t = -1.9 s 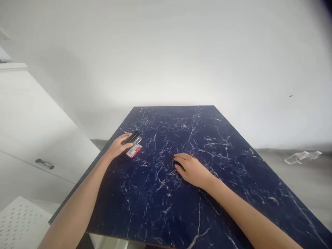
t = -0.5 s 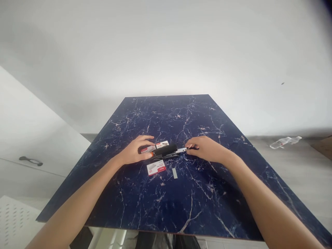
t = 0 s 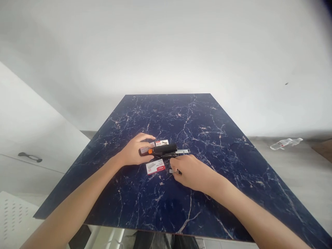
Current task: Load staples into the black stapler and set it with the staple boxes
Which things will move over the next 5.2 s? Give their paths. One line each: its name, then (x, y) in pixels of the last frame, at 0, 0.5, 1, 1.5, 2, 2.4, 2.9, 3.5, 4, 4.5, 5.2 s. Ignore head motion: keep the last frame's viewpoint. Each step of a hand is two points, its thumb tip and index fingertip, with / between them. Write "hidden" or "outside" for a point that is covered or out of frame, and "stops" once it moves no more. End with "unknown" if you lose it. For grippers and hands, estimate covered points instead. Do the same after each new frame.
silver strip of staples: (172, 171) (181, 153) (180, 152) (179, 152) (180, 152) (180, 152) (179, 152) (178, 153) (183, 143) (168, 161) (182, 145)
left hand: (152, 156)/(154, 151) (152, 155)/(156, 149) (153, 156)/(157, 148) (153, 155)/(157, 148) (154, 155)/(157, 148) (154, 155)/(158, 148) (154, 155)/(158, 148) (153, 156)/(158, 148) (153, 150)/(157, 144) (166, 164)/(169, 159) (158, 155)/(161, 152)
right hand: (178, 171)/(176, 173) (190, 157)/(190, 156) (187, 154)/(184, 148) (186, 154)/(184, 148) (186, 154)/(184, 148) (188, 154)/(185, 148) (183, 154)/(180, 150) (184, 154)/(181, 154) (183, 147)/(181, 141) (173, 162)/(168, 165) (185, 147)/(181, 146)

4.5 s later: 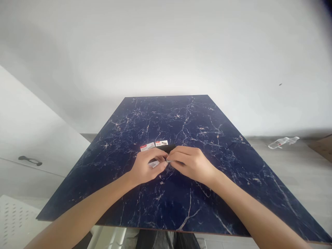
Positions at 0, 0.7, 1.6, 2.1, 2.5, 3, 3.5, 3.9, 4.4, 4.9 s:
black stapler with orange button: (166, 149) (166, 149) (166, 149) (162, 151) (162, 149) (170, 147) (172, 147) (170, 149) (168, 155) (168, 156)
red and white staple box: (154, 164) (154, 164) (154, 164) (154, 164) (154, 164) (154, 164) (150, 163) (153, 157) (161, 161) (161, 161)
silver strip of staples: (168, 160) (181, 144) (179, 152) hidden hidden hidden hidden hidden hidden hidden
left hand: (166, 163)/(168, 158) (158, 154)/(161, 151) (151, 145)/(154, 146) (150, 157)/(153, 147) (151, 157)/(155, 145) (164, 162)/(168, 146) (149, 167)/(160, 158) (156, 162)/(161, 153) (154, 161)/(163, 150) (146, 160)/(158, 146)
right hand: (173, 160)/(168, 163) (183, 146)/(180, 145) (184, 153)/(182, 154) (186, 157)/(183, 151) (178, 162)/(176, 136) (177, 151)/(183, 131) (170, 152)/(180, 132) (170, 155)/(175, 133) (172, 164)/(171, 137) (171, 163)/(171, 137)

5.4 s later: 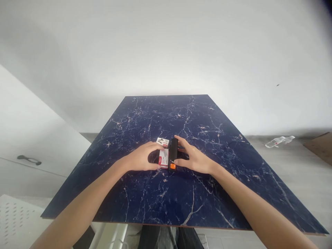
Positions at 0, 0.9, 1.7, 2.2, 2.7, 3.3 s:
black stapler with orange button: (173, 153) (173, 153) (173, 154) (173, 154) (173, 154) (193, 142)
red and white staple box: (163, 158) (165, 161) (165, 162) (165, 163) (165, 163) (186, 151)
small staple box with stapler picture: (162, 142) (162, 142) (159, 145) (163, 147) (164, 147) (186, 139)
left hand: (160, 168)/(166, 150) (164, 174)/(170, 150) (156, 149)/(164, 142) (163, 165)/(165, 140) (163, 176)/(163, 138) (185, 163)/(182, 131)
right hand: (175, 161)/(174, 135) (176, 160)/(174, 135) (175, 161)/(174, 136) (175, 160)/(173, 136) (176, 160)/(174, 136) (192, 148)/(194, 132)

